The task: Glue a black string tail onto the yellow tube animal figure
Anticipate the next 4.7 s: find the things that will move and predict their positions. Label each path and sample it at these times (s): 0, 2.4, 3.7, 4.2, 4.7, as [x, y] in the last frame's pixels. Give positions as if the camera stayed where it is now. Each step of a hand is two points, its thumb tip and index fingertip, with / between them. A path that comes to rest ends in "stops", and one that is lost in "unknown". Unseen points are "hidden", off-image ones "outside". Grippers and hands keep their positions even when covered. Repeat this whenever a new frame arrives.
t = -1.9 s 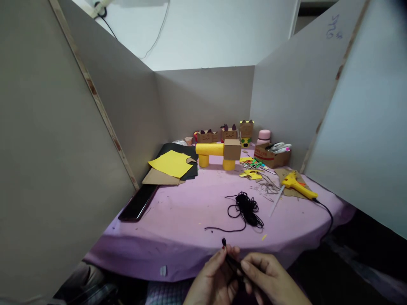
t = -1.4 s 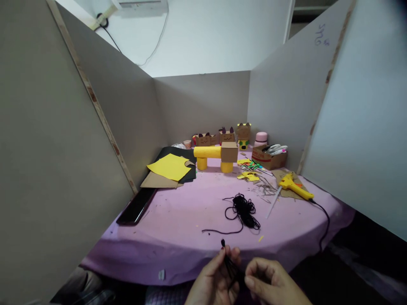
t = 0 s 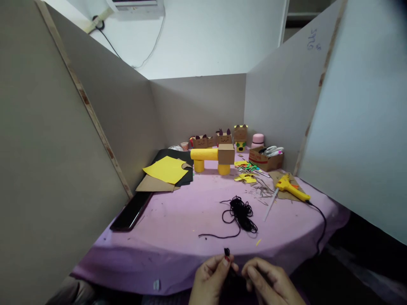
knotted black string piece: [230, 267] [235, 268] [242, 276] [242, 280] hidden
left hand: [230, 257]/[234, 267] [235, 269]/[239, 281] unknown
right hand: [245, 270]/[245, 286] [236, 285]/[243, 292] [243, 259]/[244, 265] [240, 264]/[246, 273] [236, 272]/[245, 284]

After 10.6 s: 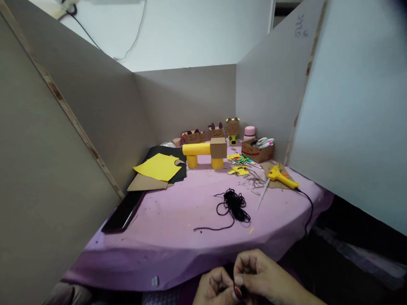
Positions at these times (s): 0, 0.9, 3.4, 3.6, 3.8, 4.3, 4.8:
knotted black string piece: [237, 289] [226, 265] [231, 270] stops
right hand: [232, 286]/[237, 283] [226, 272]/[231, 281] [233, 264]/[229, 269] [236, 269]/[231, 259] [235, 276]/[231, 261] [235, 272]/[235, 278] [235, 274]/[231, 281]

